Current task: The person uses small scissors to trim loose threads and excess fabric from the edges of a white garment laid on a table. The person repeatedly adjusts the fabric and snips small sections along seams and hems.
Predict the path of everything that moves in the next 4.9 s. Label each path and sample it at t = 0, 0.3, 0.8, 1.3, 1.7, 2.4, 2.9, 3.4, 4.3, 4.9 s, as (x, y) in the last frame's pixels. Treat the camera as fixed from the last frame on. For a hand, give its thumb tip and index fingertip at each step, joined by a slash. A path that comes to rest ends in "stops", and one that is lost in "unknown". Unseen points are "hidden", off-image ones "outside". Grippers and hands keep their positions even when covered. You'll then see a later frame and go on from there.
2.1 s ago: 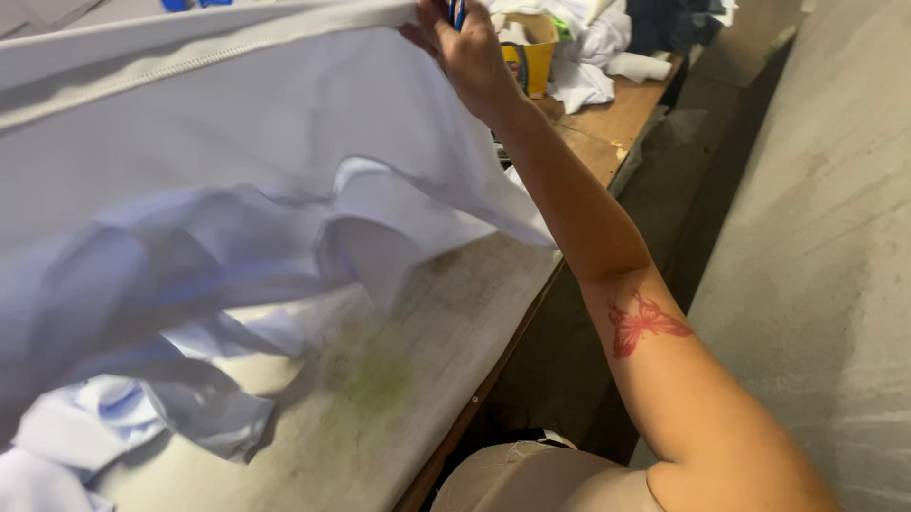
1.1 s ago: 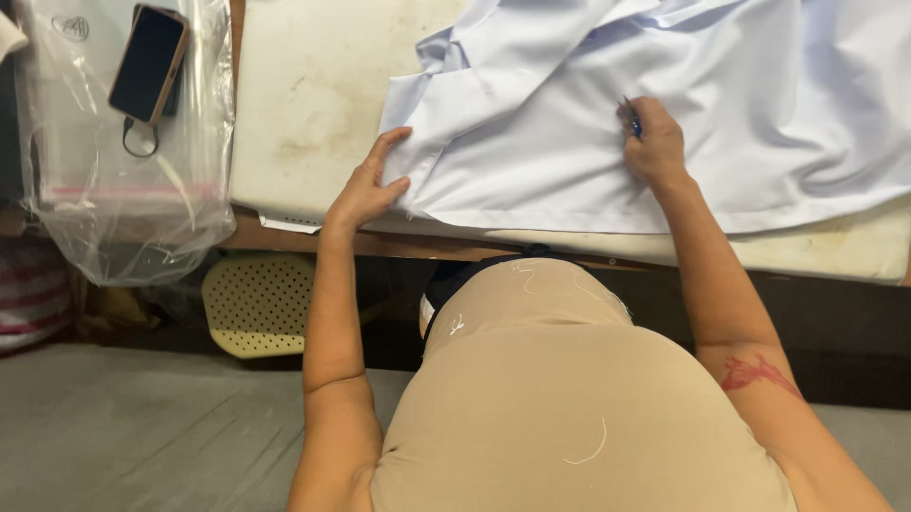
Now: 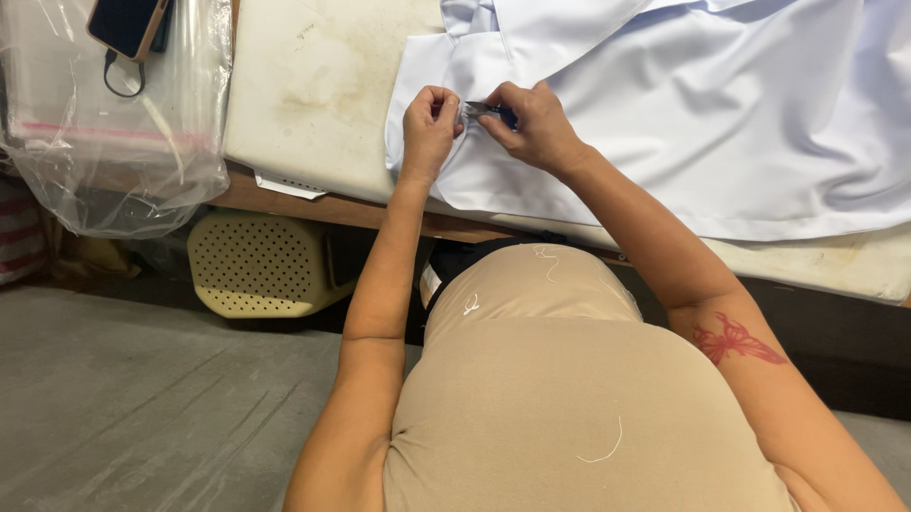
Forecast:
white garment: (662, 114) (662, 112) (662, 106) (669, 110) (677, 100) (672, 99) (672, 100) (677, 98) (661, 102) (675, 106)
blue thread snips: (491, 110) (485, 112) (513, 77) (493, 28) (482, 65) (477, 100) (476, 95) (556, 75) (489, 99) (555, 77)
left hand: (453, 95)/(456, 103) (441, 91)/(445, 98) (456, 119)/(469, 103) (450, 119)/(448, 80) (460, 118)/(458, 81) (444, 81)/(445, 87) (455, 81)/(453, 90) (200, 80)/(164, 67) (475, 106)/(440, 56) (494, 97)/(485, 88)
right hand: (483, 121)/(493, 111) (483, 116)/(493, 113) (518, 78)/(516, 64) (488, 50)/(476, 29) (469, 84)/(471, 79) (472, 107)/(491, 103) (475, 100)/(502, 112) (537, 75)/(557, 83) (476, 105)/(480, 94) (520, 69)/(532, 82)

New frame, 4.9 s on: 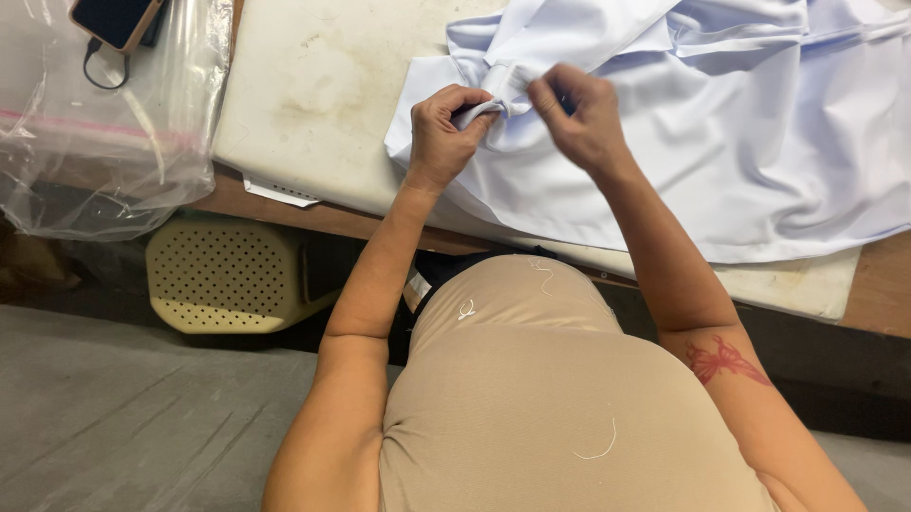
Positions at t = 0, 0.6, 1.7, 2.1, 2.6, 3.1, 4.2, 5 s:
white garment: (669, 135) (665, 135) (674, 123) (683, 127) (690, 135) (680, 131) (666, 133) (666, 129)
blue thread snips: (561, 98) (553, 98) (535, 97) (541, 80) (558, 47) (529, 104) (541, 66) (531, 116)
left hand: (501, 111)/(493, 101) (501, 111)/(495, 100) (473, 100)/(471, 97) (491, 120)/(473, 113) (483, 121)/(516, 95) (480, 118)/(501, 80) (494, 119)/(474, 53) (491, 110)/(476, 75)
right hand: (529, 86)/(538, 100) (525, 97)/(531, 106) (506, 115)/(522, 100) (520, 104)/(527, 108) (534, 71)/(538, 79) (514, 101)/(526, 110) (518, 84)/(516, 80) (520, 106)/(526, 132)

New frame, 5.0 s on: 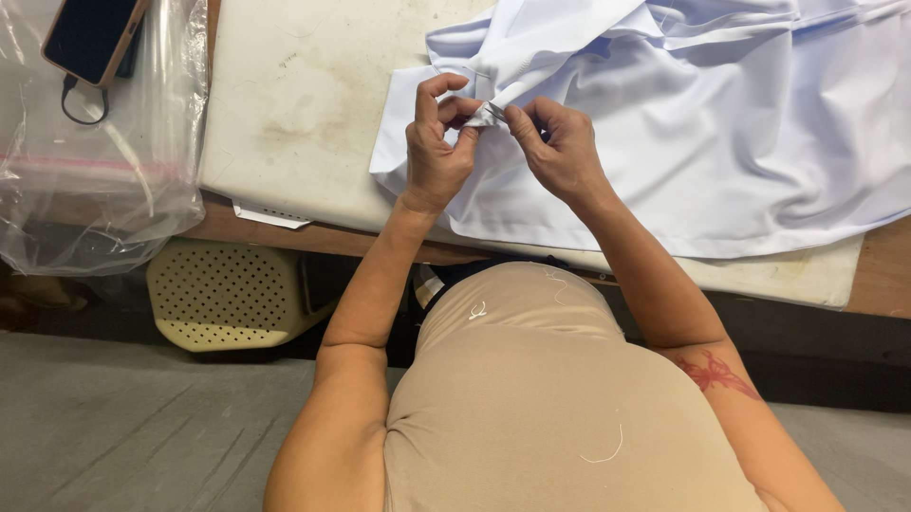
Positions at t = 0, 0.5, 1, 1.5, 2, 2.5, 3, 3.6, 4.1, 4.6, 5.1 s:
white garment: (655, 128) (651, 133) (659, 127) (661, 130) (657, 129) (663, 129) (667, 134) (672, 138) (670, 137) (644, 129) (661, 148)
blue thread snips: (521, 121) (530, 120) (531, 84) (536, 127) (544, 86) (521, 125) (541, 97) hidden hidden (632, 160) (600, 186)
left hand: (481, 117)/(463, 84) (486, 121)/(462, 84) (489, 141)/(490, 135) (492, 137)/(491, 136) (501, 147)/(496, 149) (502, 148)/(496, 150) (492, 143)/(504, 134) (497, 147)/(505, 126) (500, 169)/(494, 104) (446, 142)/(407, 124) (453, 145)/(437, 132)
right hand: (508, 112)/(517, 137) (504, 119)/(519, 116) (506, 96)/(508, 98) (506, 139)/(513, 123) (518, 103)/(524, 107) (501, 132)/(504, 134) (520, 98)/(527, 109) (510, 131)/(523, 160) (553, 122)/(551, 147) (624, 154)/(620, 168) (588, 182)/(595, 179)

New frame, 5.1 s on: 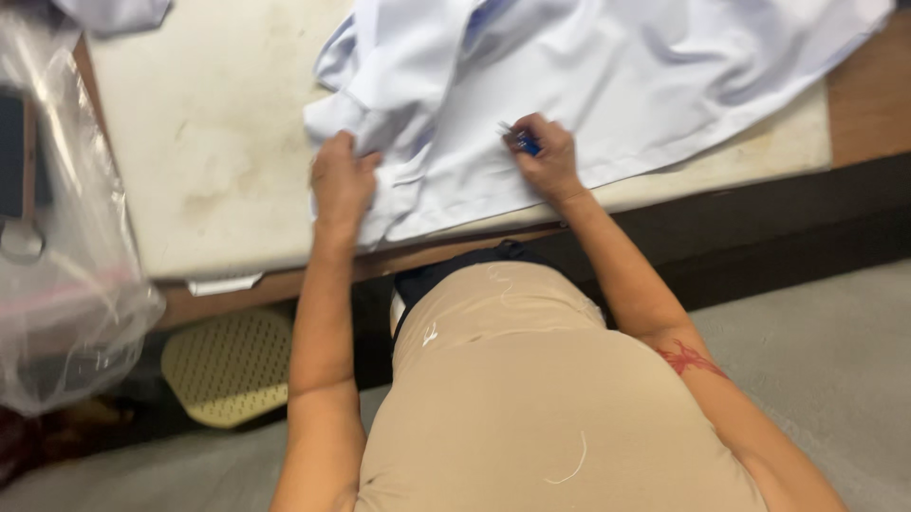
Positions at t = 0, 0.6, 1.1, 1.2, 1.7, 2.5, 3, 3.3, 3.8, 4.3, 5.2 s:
white garment: (569, 78) (535, 66) outside outside (476, 60) (543, 34) (535, 38) (531, 31) (536, 40) stops
blue thread snips: (524, 139) (772, 112) (847, 29) (816, 31) (583, 40) outside (472, 73) (457, 53) (393, 46) (384, 52) (357, 73)
left hand: (369, 154)/(348, 149) (311, 154)/(305, 132) (116, 80)/(73, 43) (87, 125)/(32, 82) (289, 151)/(272, 111) (300, 31)/(275, 19) (215, 1)/(224, 19) (250, 31)/(249, 20) (333, 51)/(328, 61) (323, 55)/(295, 39) (321, 63)/(279, 43)
right hand: (511, 140)/(517, 135) (758, 97)/(778, 105) (782, 44)/(802, 41) (826, 31)/(844, 23) (566, 28)/(558, 21) outside (450, 74)/(463, 85) (439, 48)/(450, 23) (380, 24)/(379, 42) (369, 26)/(373, 50) (345, 46)/(351, 77)

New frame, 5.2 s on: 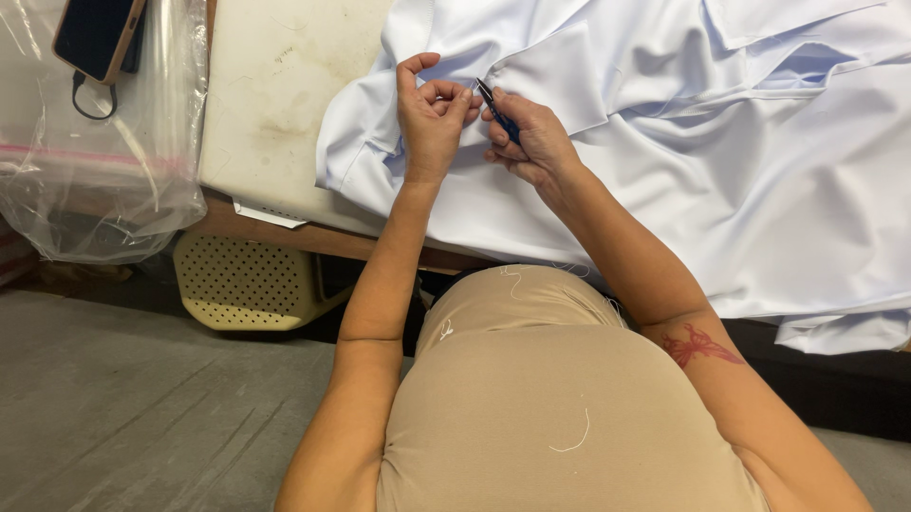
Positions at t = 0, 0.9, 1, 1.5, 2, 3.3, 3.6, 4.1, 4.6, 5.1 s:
blue thread snips: (498, 112) (520, 80) (520, 84) (508, 78) (505, 85) (517, 71) (499, 73) (519, 95) (521, 76) (529, 77)
left hand: (466, 90)/(436, 60) (470, 61)/(464, 74) (455, 48)/(459, 62) (473, 61)/(471, 67) (469, 59)/(470, 67) (492, 89)/(472, 56) (474, 89)/(459, 38) (472, 93)/(462, 60) (479, 96)/(481, 92) (480, 109)/(487, 108)
right hand: (499, 87)/(491, 114) (523, 58)/(511, 79) (523, 58)/(512, 81) (507, 71)/(507, 89) (491, 87)/(514, 91) (496, 67)/(506, 64) (486, 80)/(483, 71) (496, 99)/(524, 94) (517, 76)/(519, 85) (498, 91)/(522, 71)

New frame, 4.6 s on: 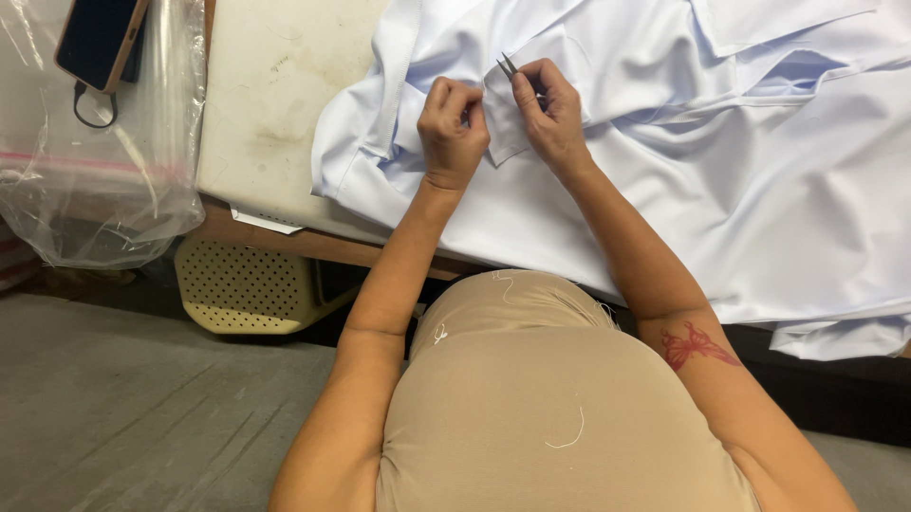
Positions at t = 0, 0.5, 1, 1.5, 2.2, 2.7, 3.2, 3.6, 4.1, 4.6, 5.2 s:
white garment: (666, 149) (662, 145) (650, 148) (650, 149) (652, 149) (658, 149) (652, 146) (652, 146) (653, 144) (652, 141) (645, 143)
blue thread snips: (517, 77) (524, 78) (525, 69) (528, 79) (522, 99) (554, 83) (529, 108) (532, 100) (514, 53) (521, 46) (549, 86)
left hand: (474, 97)/(476, 93) (476, 110)/(482, 109) (474, 92)/(461, 70) (497, 102)/(491, 64) (479, 97)/(488, 85) (474, 97)/(489, 81) (479, 95)/(487, 83) (485, 93)/(488, 85) (411, 58)/(420, 55) (502, 81)/(496, 65) (497, 74)/(494, 64)
right hand: (512, 77)/(514, 86) (493, 92)/(517, 72) (506, 84)/(508, 74) (510, 90)/(513, 70) (508, 100)/(517, 84) (530, 80)/(551, 94) (510, 101)/(526, 119) (514, 89)/(519, 108) (500, 63)/(504, 80) (513, 45)/(513, 70) (527, 77)/(539, 86)

